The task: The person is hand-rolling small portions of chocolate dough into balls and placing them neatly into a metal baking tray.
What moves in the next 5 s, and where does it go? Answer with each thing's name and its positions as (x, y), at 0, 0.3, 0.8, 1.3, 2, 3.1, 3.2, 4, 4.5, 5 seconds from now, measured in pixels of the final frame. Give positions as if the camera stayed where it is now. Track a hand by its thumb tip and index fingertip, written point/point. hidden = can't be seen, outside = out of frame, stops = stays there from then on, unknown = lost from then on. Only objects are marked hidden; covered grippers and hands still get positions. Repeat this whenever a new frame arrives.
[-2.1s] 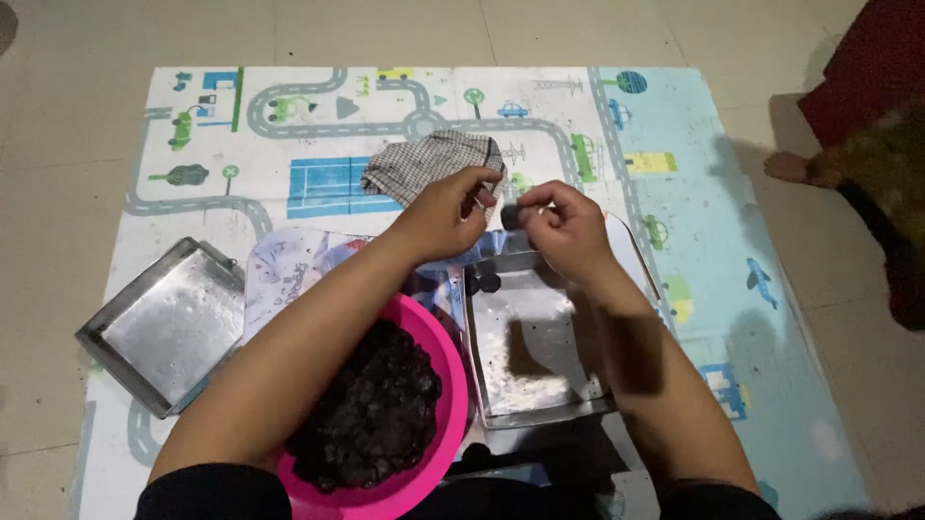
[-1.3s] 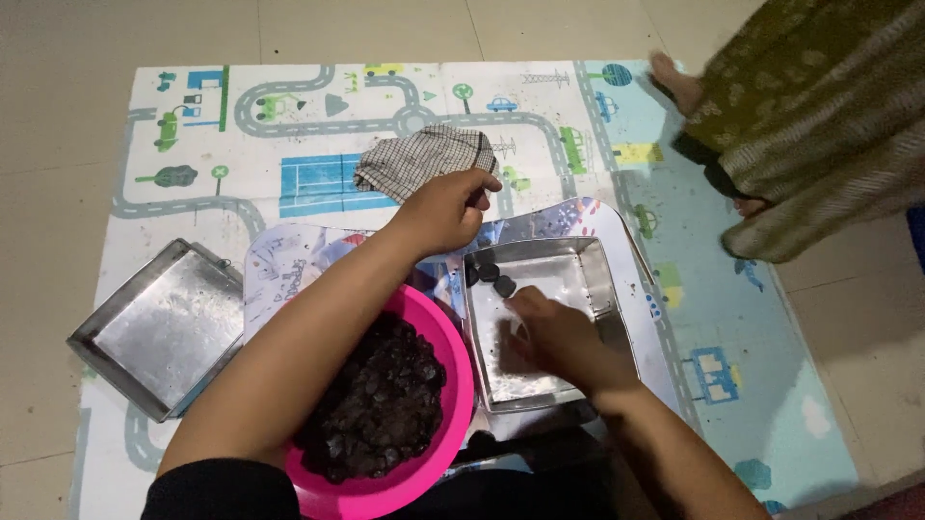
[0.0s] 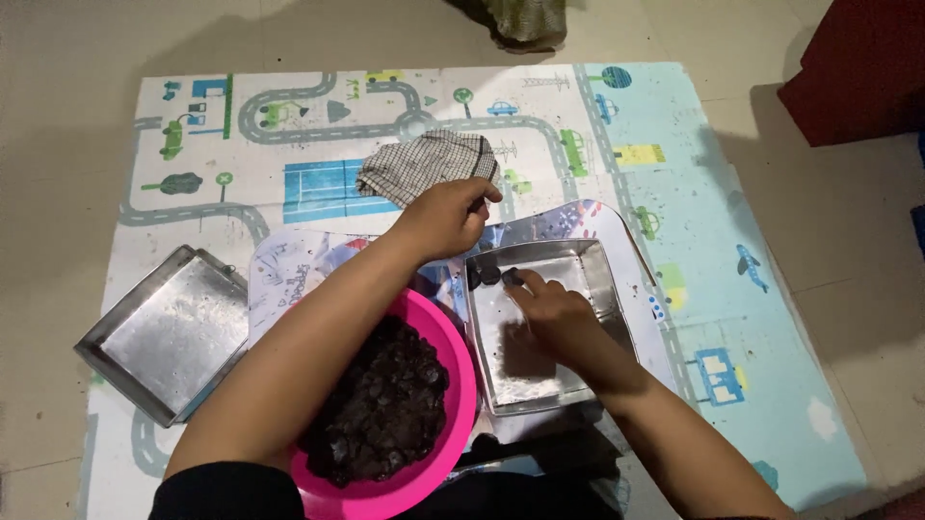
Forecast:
left hand: (474, 212)/(495, 202) (474, 214)/(495, 202) (476, 211)/(495, 201) (450, 195)/(461, 181) (435, 245)/(440, 237) stops
right hand: (519, 302)/(513, 290) (508, 317)/(505, 287) (510, 323)/(509, 290) (449, 359)/(446, 345) (379, 405)/(380, 383) (380, 405)/(374, 381) (381, 408)/(380, 383) (398, 417)/(379, 401) (386, 418)/(383, 398) (383, 408)/(372, 398)

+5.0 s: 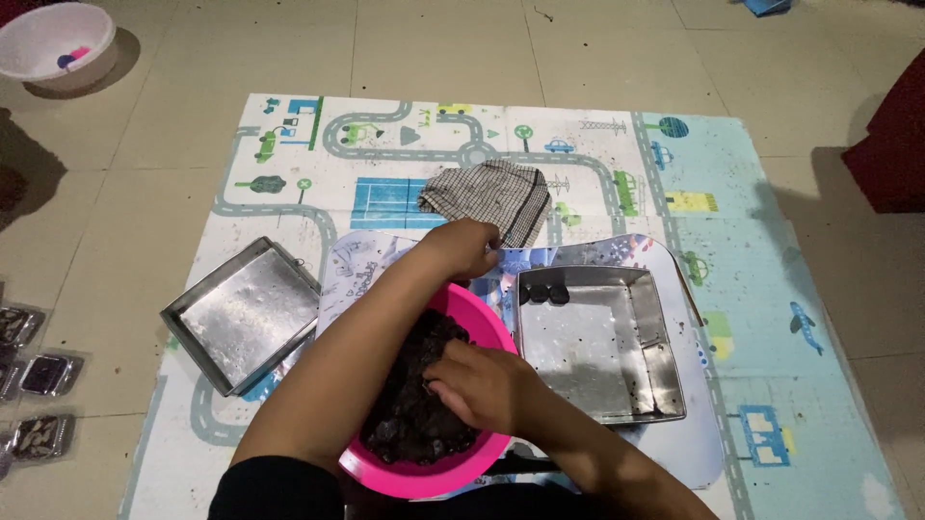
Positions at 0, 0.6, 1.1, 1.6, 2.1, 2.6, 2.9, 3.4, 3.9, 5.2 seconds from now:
right hand: (438, 387)/(429, 377) (446, 392)/(439, 380) (458, 391)/(455, 381) (451, 396)/(451, 390) (447, 391)/(445, 378) (432, 405)/(478, 407) (452, 386)/(431, 365) (446, 379)/(429, 376) (433, 390)/(469, 400) (448, 386)/(433, 374)

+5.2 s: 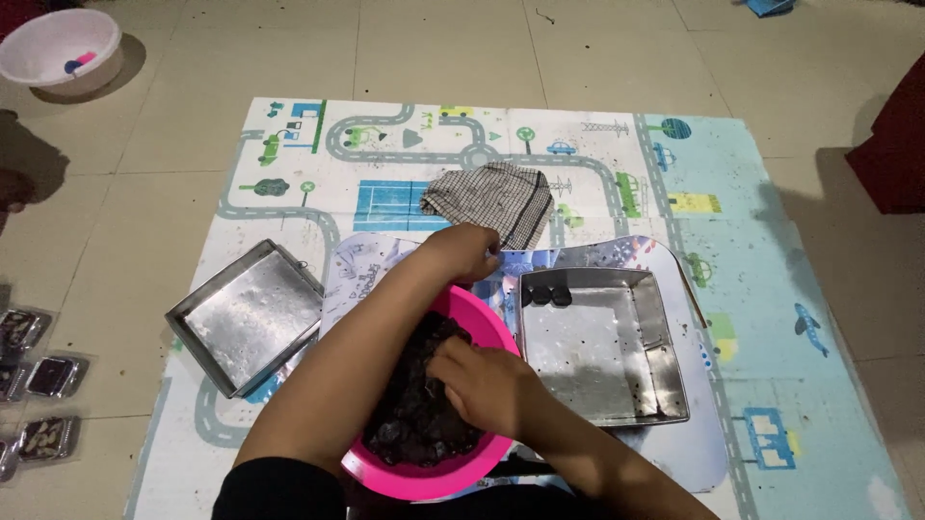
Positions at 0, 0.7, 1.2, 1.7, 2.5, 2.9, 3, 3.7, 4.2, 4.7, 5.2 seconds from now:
right hand: (450, 387)/(436, 376) (453, 413)/(464, 408) (453, 389)/(428, 374) (433, 394)/(446, 376) (457, 402)/(448, 396) (451, 390)/(424, 376) (450, 390)/(431, 379) (428, 399)/(431, 382) (426, 393)/(420, 383) (429, 401)/(422, 373) (433, 400)/(447, 389)

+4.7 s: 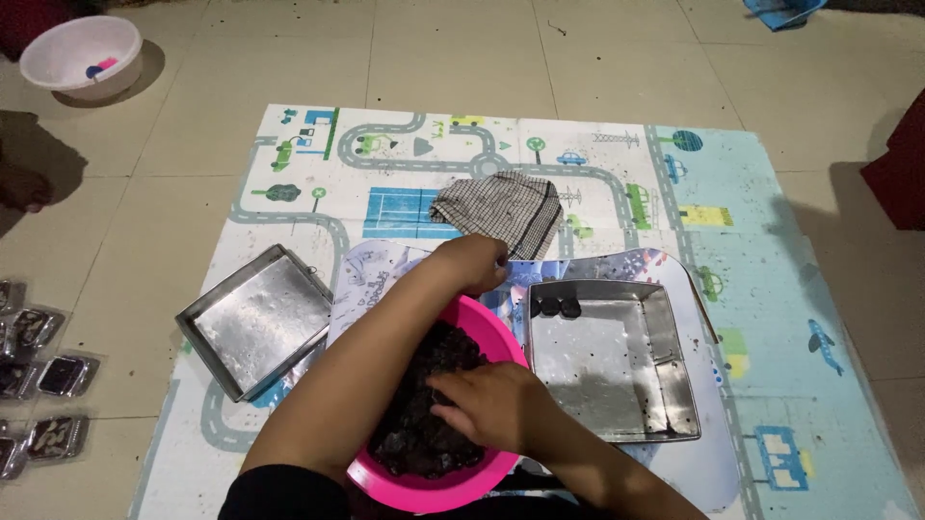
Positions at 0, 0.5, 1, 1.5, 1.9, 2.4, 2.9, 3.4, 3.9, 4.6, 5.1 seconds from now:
small chocolate dough ball: hidden (453, 411) hidden hidden hidden hidden (545, 229) stops
left hand: (506, 271)/(503, 268) (505, 272)/(501, 267) (503, 270)/(498, 267) (499, 273)/(498, 271) (508, 272)/(502, 273) (506, 276)/(505, 269) (515, 229)/(526, 218) (555, 234)/(546, 233) (548, 227)/(545, 232) (554, 236)/(536, 242) (563, 243)/(533, 255)
right hand: (437, 412)/(430, 383) (441, 411)/(455, 400) (454, 417)/(449, 398) (430, 417)/(436, 402) (491, 354)/(480, 340) (548, 239)/(549, 207) (538, 237)/(545, 215) (545, 244)/(541, 220) (535, 251)/(541, 212) (545, 242)/(542, 216) (543, 245)/(541, 221)

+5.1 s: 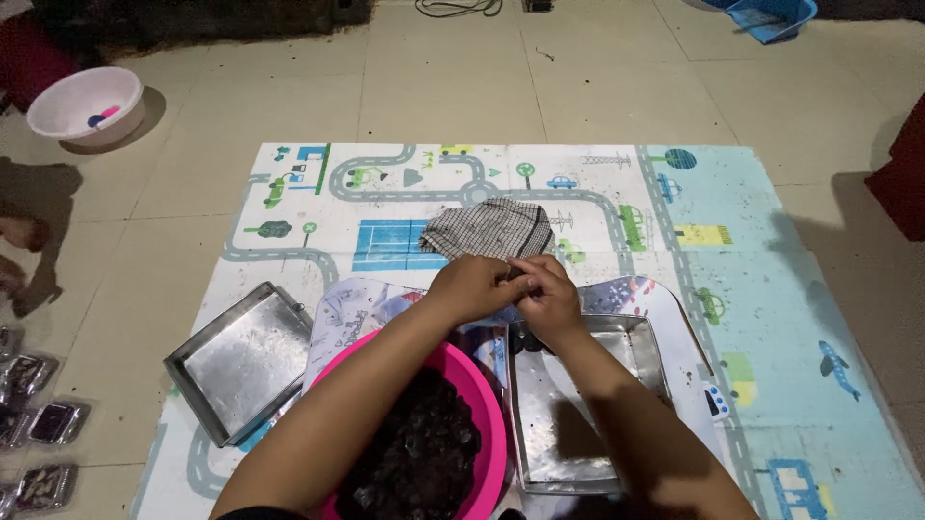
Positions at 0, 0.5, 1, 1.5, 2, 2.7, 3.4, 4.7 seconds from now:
left hand: (530, 283)/(503, 295) (521, 279)/(507, 279) (523, 278)/(502, 286) (528, 281)/(501, 288) (527, 278)/(501, 292) (521, 276)/(503, 284) (522, 278)/(510, 279) (525, 272)/(522, 276)

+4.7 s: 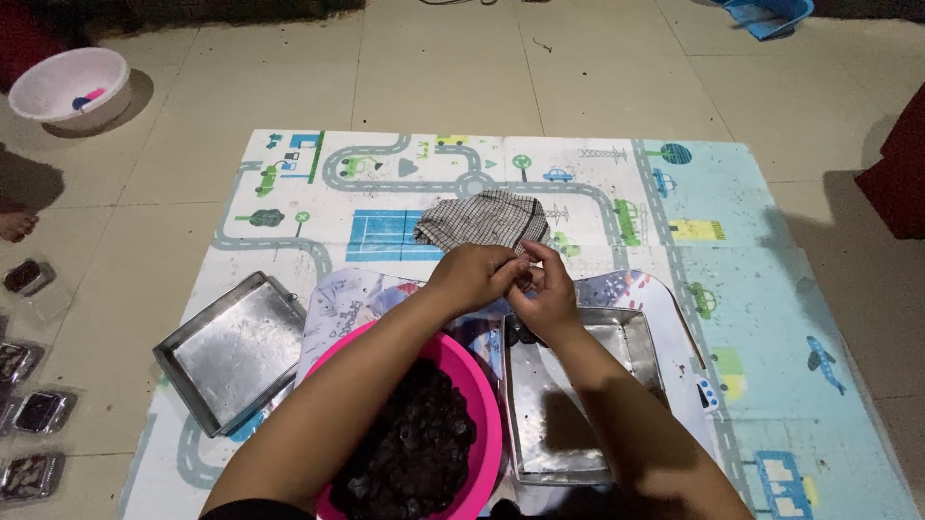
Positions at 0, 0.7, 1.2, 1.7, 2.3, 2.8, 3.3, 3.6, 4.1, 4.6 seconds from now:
left hand: (523, 263)/(519, 267) (524, 257)/(514, 261) (521, 257)/(513, 258) (521, 257)/(520, 254) (525, 261)/(520, 256) (521, 263)/(523, 254) (518, 255)/(522, 231) (516, 253)/(521, 239) (510, 250)/(515, 239) (507, 251)/(520, 233)
right hand: (510, 280)/(526, 243) (512, 282)/(531, 239) (512, 283)/(532, 240) (515, 281)/(533, 239) (518, 277)/(534, 237) (520, 280)/(533, 239) (529, 268)/(530, 242) (532, 260)/(525, 250) (536, 256)/(526, 248) (539, 256)/(539, 241)

